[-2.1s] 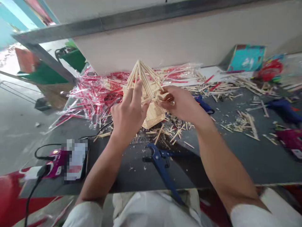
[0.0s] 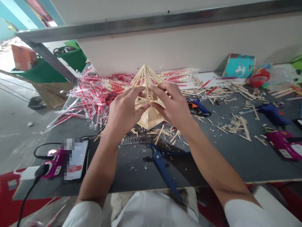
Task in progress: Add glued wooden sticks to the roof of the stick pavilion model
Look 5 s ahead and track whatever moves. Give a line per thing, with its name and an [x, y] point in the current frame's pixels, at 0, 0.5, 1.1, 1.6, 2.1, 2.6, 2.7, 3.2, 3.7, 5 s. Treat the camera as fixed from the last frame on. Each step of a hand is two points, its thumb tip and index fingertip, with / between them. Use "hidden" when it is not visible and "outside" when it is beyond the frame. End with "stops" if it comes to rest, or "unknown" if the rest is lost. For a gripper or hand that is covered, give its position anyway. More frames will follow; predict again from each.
short wooden stick: [143, 103] [142, 101] [143, 96] [143, 93] stops
left hand: [146, 105]/[147, 89] [144, 100]/[145, 88] [148, 93]/[148, 93] stops
right hand: [154, 102]/[148, 88] [152, 100]/[153, 85] [154, 98]/[158, 88] [153, 101]/[157, 87] [152, 101]/[157, 89] [151, 102]/[156, 92] [151, 101]/[155, 92] [151, 102]/[155, 93] [150, 102]/[156, 93] [152, 99]/[157, 89]

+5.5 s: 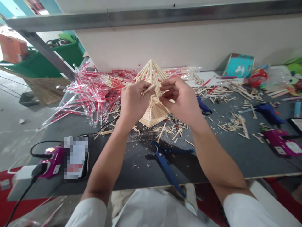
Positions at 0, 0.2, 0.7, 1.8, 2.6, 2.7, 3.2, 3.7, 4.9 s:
short wooden stick: [149, 89] [142, 86] stops
left hand: [152, 88]/[153, 91] [146, 85]/[148, 93] stops
right hand: [161, 101]/[162, 87] [158, 103]/[158, 87] [150, 98]/[148, 80] [153, 98]/[155, 100] [149, 99]/[150, 83] [150, 99]/[152, 92] [150, 99]/[151, 85] [152, 97]/[150, 88] [149, 100]/[153, 98]

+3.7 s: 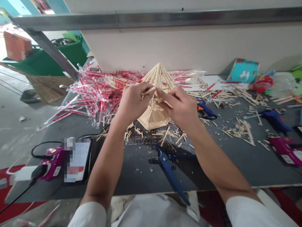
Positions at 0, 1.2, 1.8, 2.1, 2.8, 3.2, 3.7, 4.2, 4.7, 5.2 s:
right hand: [160, 100]/[157, 92] [157, 104]/[160, 101] [155, 105]/[160, 81] [159, 100]/[163, 79] [160, 99]/[161, 83] [161, 100]/[161, 91] [161, 100]/[161, 90] [164, 97]/[162, 90] [162, 81]/[164, 85] [166, 82]/[162, 87]

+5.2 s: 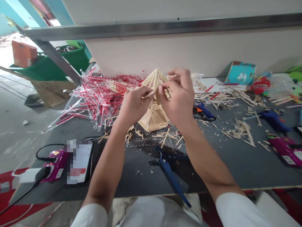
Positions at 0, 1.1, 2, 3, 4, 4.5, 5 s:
right hand: [163, 86]/[160, 91] [164, 88]/[159, 84] [164, 87]/[157, 84] [165, 88]/[159, 87] [165, 95]/[162, 98] [165, 99]/[161, 101] [164, 97]/[160, 100]

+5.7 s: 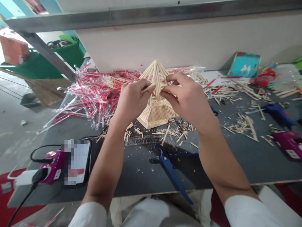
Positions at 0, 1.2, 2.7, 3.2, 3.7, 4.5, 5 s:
short wooden stick: [148, 88] [148, 88] [148, 92] [147, 93] [146, 98] [146, 99] [137, 94]
left hand: [153, 88]/[150, 96] [152, 87]/[148, 96] [153, 92]/[152, 88] [154, 96]/[152, 88] [155, 102]/[153, 88] [154, 103]/[154, 88] [148, 97]/[147, 84]
right hand: [164, 93]/[160, 95] [167, 88]/[159, 85] outside unknown

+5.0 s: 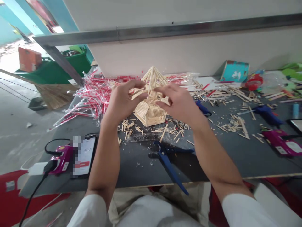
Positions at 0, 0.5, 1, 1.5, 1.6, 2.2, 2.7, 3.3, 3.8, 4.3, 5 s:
left hand: [147, 96]/[147, 86] [137, 92]/[137, 102] [140, 94]/[143, 103] [145, 91]/[146, 94] [145, 89]/[147, 94] [152, 92]/[150, 96] [150, 93]/[147, 101] [148, 93]/[140, 100] [147, 92]/[141, 100] [146, 94]/[145, 99] [146, 105]/[146, 105]
right hand: [159, 101]/[155, 91] [155, 99]/[150, 95] [152, 101]/[151, 102] [167, 89]/[171, 93] [166, 91]/[167, 94] [161, 95]/[160, 96] [160, 95]/[159, 89] [154, 99]/[147, 89] [152, 98]/[145, 88] [195, 86]/[190, 72] [158, 110]/[158, 109]

